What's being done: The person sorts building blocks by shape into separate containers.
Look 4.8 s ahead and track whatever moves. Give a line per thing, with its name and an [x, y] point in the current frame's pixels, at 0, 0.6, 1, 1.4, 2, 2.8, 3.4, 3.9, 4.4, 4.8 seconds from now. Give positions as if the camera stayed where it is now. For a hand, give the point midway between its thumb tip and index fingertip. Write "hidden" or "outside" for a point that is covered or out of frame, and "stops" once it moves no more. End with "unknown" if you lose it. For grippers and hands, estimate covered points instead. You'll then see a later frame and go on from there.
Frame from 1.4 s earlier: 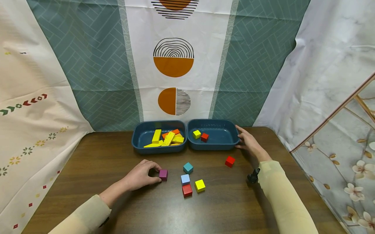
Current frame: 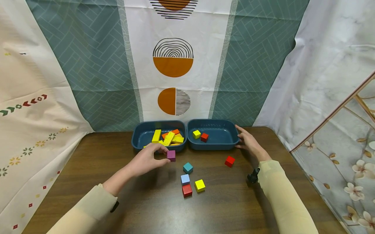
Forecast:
purple cube: [171, 155] [183, 140] [186, 131] [190, 129] [196, 129] [198, 132] [203, 142] stops
left hand: [167, 157] [178, 142] [182, 134] [186, 131] [192, 131] [194, 132] [194, 130] [193, 134] [189, 143] [188, 151]

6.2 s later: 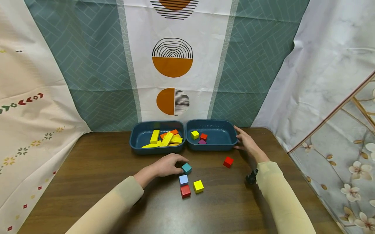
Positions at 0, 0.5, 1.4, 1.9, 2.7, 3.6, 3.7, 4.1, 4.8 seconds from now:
teal cube: [186, 168] [187, 168] [187, 163] [190, 154] [192, 138] [194, 129] [194, 129] [195, 130] [194, 139]
left hand: [184, 167] [183, 168] [183, 164] [186, 157] [187, 140] [190, 131] stops

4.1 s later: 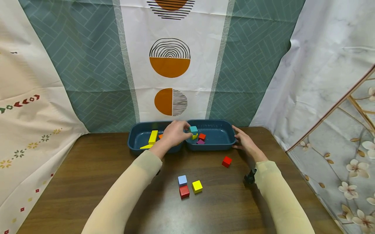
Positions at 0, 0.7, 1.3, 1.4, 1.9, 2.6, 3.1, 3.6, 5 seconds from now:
teal cube: [193, 130] [192, 139] stops
left hand: [189, 132] [190, 130] [191, 130] [191, 130] [189, 130] [190, 143] [184, 157] [181, 167] [180, 178]

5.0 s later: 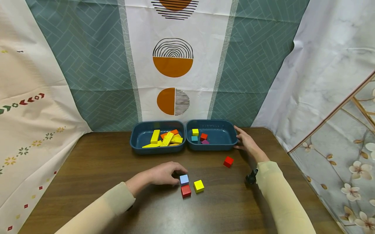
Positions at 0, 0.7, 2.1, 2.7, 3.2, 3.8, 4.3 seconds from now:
light blue cube: [184, 179] [186, 178] [185, 172] [186, 163] [187, 158] [192, 150] [196, 143]
left hand: [182, 178] [183, 179] [181, 174] [181, 165] [183, 160] [188, 153] [192, 146]

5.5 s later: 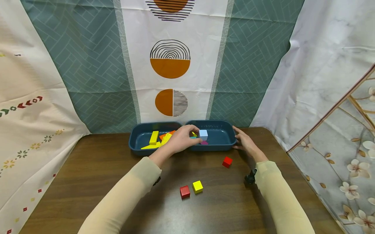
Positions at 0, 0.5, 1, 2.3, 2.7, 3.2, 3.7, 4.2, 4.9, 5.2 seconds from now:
light blue cube: [203, 134] [202, 133] [198, 132] [194, 143] stops
left hand: [199, 137] [199, 135] [194, 135] [193, 133] [194, 133] [194, 132] [193, 135] [189, 141] [182, 152] [181, 160]

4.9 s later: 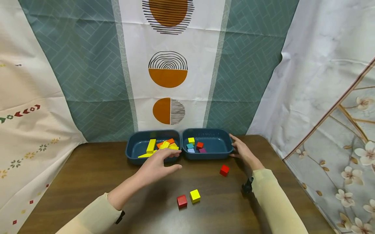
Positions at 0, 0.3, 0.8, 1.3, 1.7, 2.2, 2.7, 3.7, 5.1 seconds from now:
red cube: [182, 201] [182, 201] [182, 201] [182, 201] [182, 201] [182, 200] [182, 200] [179, 197] [179, 173]
left hand: [179, 160] [178, 168] [176, 180] [177, 197] [178, 202] [179, 203] [178, 204] [175, 201] [175, 175]

